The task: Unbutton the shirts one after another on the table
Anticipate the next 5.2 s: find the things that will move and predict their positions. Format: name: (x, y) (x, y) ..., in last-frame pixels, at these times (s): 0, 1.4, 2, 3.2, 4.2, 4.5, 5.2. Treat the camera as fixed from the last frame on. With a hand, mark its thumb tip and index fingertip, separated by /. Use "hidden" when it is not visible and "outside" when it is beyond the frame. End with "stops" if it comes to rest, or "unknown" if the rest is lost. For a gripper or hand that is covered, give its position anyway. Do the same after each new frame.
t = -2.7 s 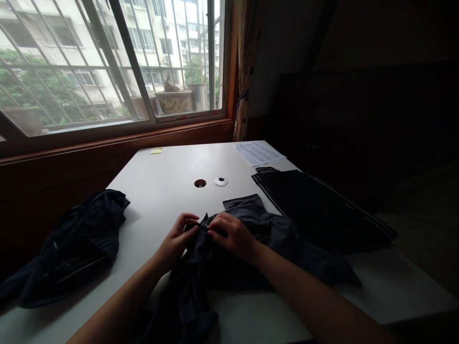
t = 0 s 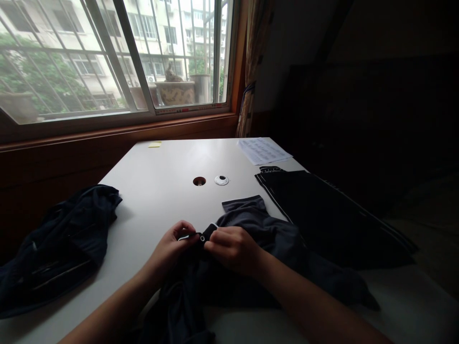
left hand: (200, 236)/(193, 235) (199, 242)/(194, 242) (200, 239)/(191, 240) (203, 240)/(203, 234) (198, 235)/(201, 232) (197, 236)/(198, 228) (194, 233)/(193, 229)
right hand: (210, 245)/(209, 250) (220, 233)/(216, 231) (209, 243)/(209, 239) (214, 231)/(215, 230) (220, 223)/(221, 225) (223, 218)/(224, 221) (223, 218)/(222, 220)

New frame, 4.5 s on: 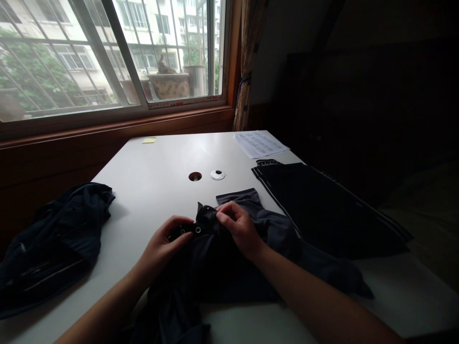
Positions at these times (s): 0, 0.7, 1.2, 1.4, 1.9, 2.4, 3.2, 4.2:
gray-blue polo shirt: (237, 261) (236, 260) (238, 263) (237, 264) (237, 267) (237, 270) (236, 265) (221, 260)
left hand: (191, 232)/(192, 224) (188, 229)/(187, 225) (190, 236)/(198, 231) (201, 244)/(205, 240) (206, 246)/(210, 244) (199, 239)/(205, 236) (199, 239)/(202, 239) (163, 219)/(164, 217)
right hand: (218, 213)/(220, 216) (218, 213)/(217, 215) (210, 225)/(210, 226) (208, 228)/(208, 228) (206, 231)/(206, 231) (203, 247)/(204, 239) (212, 223)/(214, 226) (208, 243)/(205, 229)

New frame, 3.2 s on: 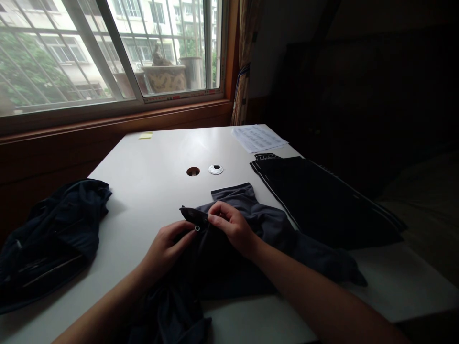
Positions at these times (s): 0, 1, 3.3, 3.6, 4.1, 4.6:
gray-blue polo shirt: (233, 257) (221, 254) hidden (59, 234) (44, 235) (34, 234)
left hand: (196, 233)/(200, 233) (160, 214)/(161, 211) unknown
right hand: (209, 216)/(211, 220) (206, 237)/(203, 223) (202, 248)/(190, 250) (203, 249)/(190, 252) (202, 249)/(190, 252) (217, 214)/(211, 211)

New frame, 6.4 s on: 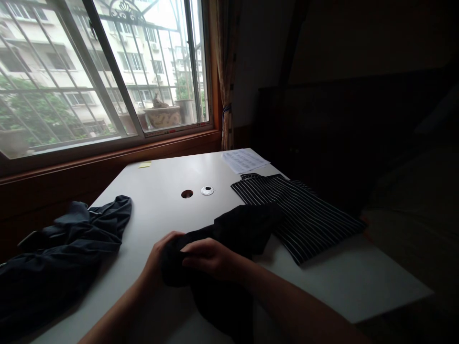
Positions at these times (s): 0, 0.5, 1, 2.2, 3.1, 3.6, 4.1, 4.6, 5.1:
black polo shirt: (226, 250) (212, 234) (217, 235) (202, 216) (204, 265) (201, 277) (199, 275) (196, 274) (194, 274)
left hand: (181, 247)/(186, 239) (167, 236)/(162, 231) (188, 254)/(191, 236) (129, 194)/(138, 188) outside (170, 256)/(176, 249) (179, 235)/(180, 232) (174, 229)/(174, 226) (179, 240)/(182, 222)
right hand: (184, 264)/(182, 263) (226, 202)/(221, 205) (228, 205)/(223, 205) (256, 180)/(254, 179) (205, 233)/(201, 218) (218, 218)/(213, 213) (205, 226)/(200, 223) (190, 250)/(190, 248) (189, 249)/(193, 246)

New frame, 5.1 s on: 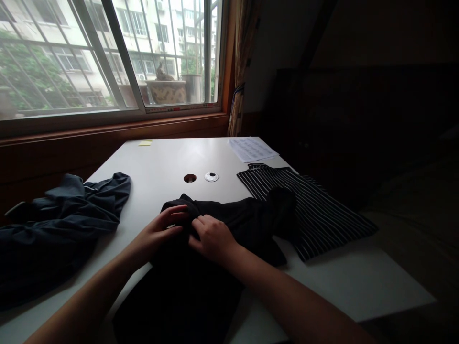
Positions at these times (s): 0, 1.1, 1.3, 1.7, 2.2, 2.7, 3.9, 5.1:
left hand: (182, 226)/(185, 208) (190, 242)/(189, 226) (189, 238)/(190, 229) (184, 225)/(184, 220) (179, 224)/(183, 217) (178, 220)/(177, 219) (177, 229)/(186, 227) (192, 235)/(191, 238)
right hand: (191, 235)/(195, 233) (199, 232)/(196, 232) (200, 231)/(195, 233) (203, 226)/(197, 227) (215, 212)/(210, 210) (219, 205)/(217, 204) (202, 222)/(203, 225) (198, 229)/(202, 233)

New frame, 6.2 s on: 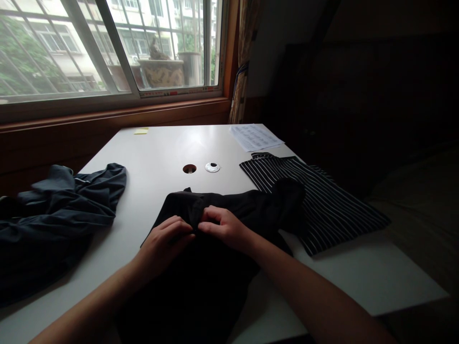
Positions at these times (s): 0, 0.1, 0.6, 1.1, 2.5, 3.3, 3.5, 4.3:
left hand: (191, 235)/(192, 237) (191, 235)/(191, 237) (189, 234)/(192, 234) (184, 235)/(189, 234) (187, 239)/(193, 239) (198, 243)/(201, 235) (200, 249)/(203, 248) (187, 226)/(191, 222)
right hand: (199, 227)/(202, 229) (199, 226)/(202, 229) (198, 227)/(203, 229) (209, 209)/(214, 214) (219, 199)/(222, 205) (212, 206)/(212, 210) (203, 216)/(204, 217) (200, 221)/(203, 224)

